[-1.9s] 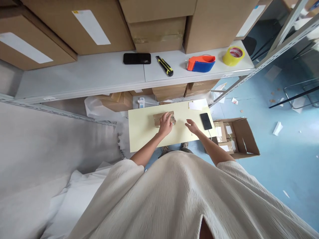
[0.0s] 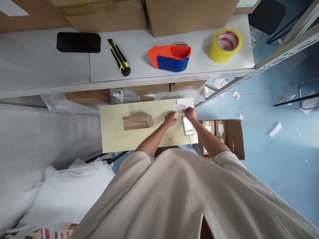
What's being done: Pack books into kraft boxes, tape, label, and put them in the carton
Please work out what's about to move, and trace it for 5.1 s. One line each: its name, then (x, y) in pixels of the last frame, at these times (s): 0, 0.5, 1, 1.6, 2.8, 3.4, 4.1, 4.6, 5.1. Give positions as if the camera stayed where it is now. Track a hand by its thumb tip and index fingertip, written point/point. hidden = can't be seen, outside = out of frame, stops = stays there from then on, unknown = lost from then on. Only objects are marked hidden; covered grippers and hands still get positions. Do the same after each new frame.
white adhesive label: (178, 108) (179, 109) (180, 110) (169, 110) (167, 112) (167, 112) (166, 108) (147, 121) (123, 126)
left hand: (176, 119)/(177, 112) (173, 112)/(172, 106) (175, 110)/(174, 108) (164, 109)/(165, 111) (160, 112)/(162, 113) (161, 112)/(162, 113) (156, 110)/(159, 111) (136, 120)/(138, 122) (114, 123)/(116, 127)
right hand: (183, 110)/(184, 111) (186, 110)/(186, 108) (185, 108)/(186, 110) (177, 113)/(176, 108) (176, 118)/(175, 108) (171, 121)/(173, 108) (173, 120)/(175, 109) (156, 112)/(158, 116) (133, 124)/(137, 121)

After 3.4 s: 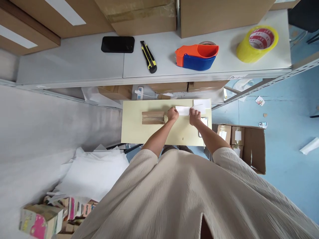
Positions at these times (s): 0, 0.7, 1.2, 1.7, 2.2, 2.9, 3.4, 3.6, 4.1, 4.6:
white adhesive label: (182, 111) (182, 106) (165, 115) (145, 116) (136, 119) (133, 126) (132, 128) stops
left hand: (176, 110)/(178, 111) (173, 107)/(176, 109) (154, 115)/(156, 116) (136, 115)/(136, 119) (134, 120)/(130, 116) (133, 125)/(133, 118) (133, 124)/(129, 119) (133, 124)/(129, 118) (133, 123)/(127, 119) (132, 124)/(125, 120)
right hand: (185, 120)/(189, 108) (187, 120)/(191, 109) (173, 108)/(174, 113) (152, 118)/(155, 116) (140, 122)/(140, 119) (134, 122)/(137, 120) (134, 123)/(135, 122) (133, 123)/(134, 122) (131, 123)/(133, 122) (128, 125)/(132, 121)

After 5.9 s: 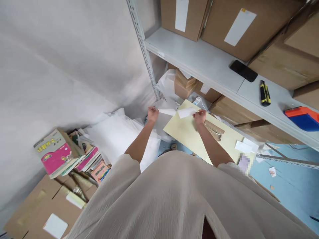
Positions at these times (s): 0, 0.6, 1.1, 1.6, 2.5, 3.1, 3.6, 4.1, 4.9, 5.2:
white adhesive label: (186, 113) (184, 113) (188, 110) (205, 115) (217, 123) (213, 127) (211, 129) (210, 129) (210, 127) (210, 127)
label backing paper: (166, 112) (158, 105) hidden hidden hidden hidden hidden hidden hidden hidden
left hand: (157, 111)/(155, 108) (158, 107)/(157, 103) (177, 114)/(176, 110) (196, 117)/(199, 113) (213, 121)/(216, 115) (206, 124)/(208, 116) (203, 124)/(208, 117) (204, 125)/(208, 119) (203, 126)/(204, 129) (204, 126)/(205, 128)
right hand: (195, 112)/(200, 111) (189, 110)/(192, 108) (191, 110)/(194, 109) (212, 117)/(213, 116) (224, 127)/(223, 130) (220, 132)/(220, 134) (218, 134)/(216, 134) (217, 134)/(217, 134) (212, 135)/(212, 129) (212, 135)/(211, 129)

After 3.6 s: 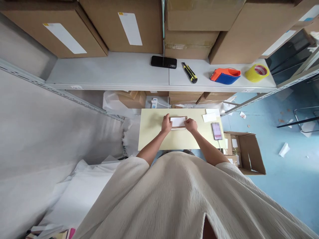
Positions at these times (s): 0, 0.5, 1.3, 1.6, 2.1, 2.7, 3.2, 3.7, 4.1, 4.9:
small kraft box: (178, 123) (178, 123) (178, 123) (178, 123) (178, 123) (178, 123) (181, 122) (219, 131) (252, 153) (248, 161)
white adhesive label: (178, 121) (178, 122) (176, 121) (176, 121) (176, 121) (177, 123) (181, 122) (218, 130) (250, 152) (247, 161)
left hand: (170, 122)/(170, 114) (171, 123)/(171, 115) (170, 125)/(173, 126) (170, 124)/(173, 125) (174, 126)/(177, 119) (172, 132)/(171, 118) (174, 129)/(172, 118) (204, 137)/(208, 124) (235, 155)/(242, 145) (240, 158)/(246, 154)
right hand: (186, 122)/(185, 123) (186, 122)/(186, 122) (182, 126)/(179, 121) (182, 126)/(179, 121) (177, 126)/(176, 120) (182, 128)/(185, 120) (187, 130)/(193, 120) (218, 142)/(231, 134) (247, 162)/(262, 158) (240, 168)/(256, 170)

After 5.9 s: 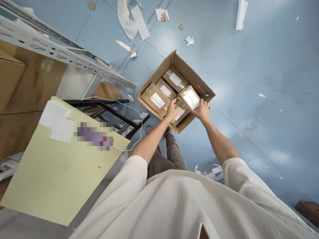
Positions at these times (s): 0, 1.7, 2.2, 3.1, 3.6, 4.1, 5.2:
small kraft box: (190, 99) (177, 118) (173, 126) stops
white adhesive label: (191, 99) (178, 117) (174, 125) stops
left hand: (178, 107)/(177, 99) (166, 128)/(170, 119) (117, 161)/(117, 152) outside outside outside outside
right hand: (190, 108)/(199, 101) (182, 126)/(180, 120) (147, 135)/(144, 129) (85, 221)/(86, 216) outside outside outside

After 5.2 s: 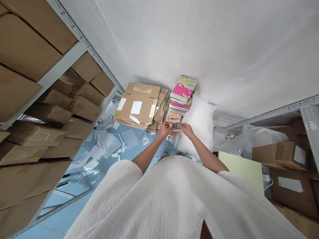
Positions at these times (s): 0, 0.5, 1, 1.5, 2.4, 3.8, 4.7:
small orange book: (175, 122) (189, 129) (217, 157) (240, 199) (237, 205) (243, 193) (240, 192)
left hand: (172, 127)/(170, 124) (184, 131)/(183, 128) (209, 155)/(210, 153) (228, 190)/(232, 193) (227, 193)/(230, 198) (234, 187)/(237, 186) (226, 187)/(231, 189)
right hand: (179, 127)/(179, 126) (192, 133)/(194, 133) (220, 162)/(220, 163) (238, 206)/(239, 204) (231, 211)/(230, 211) (234, 195)/(232, 194) (235, 197)/(232, 196)

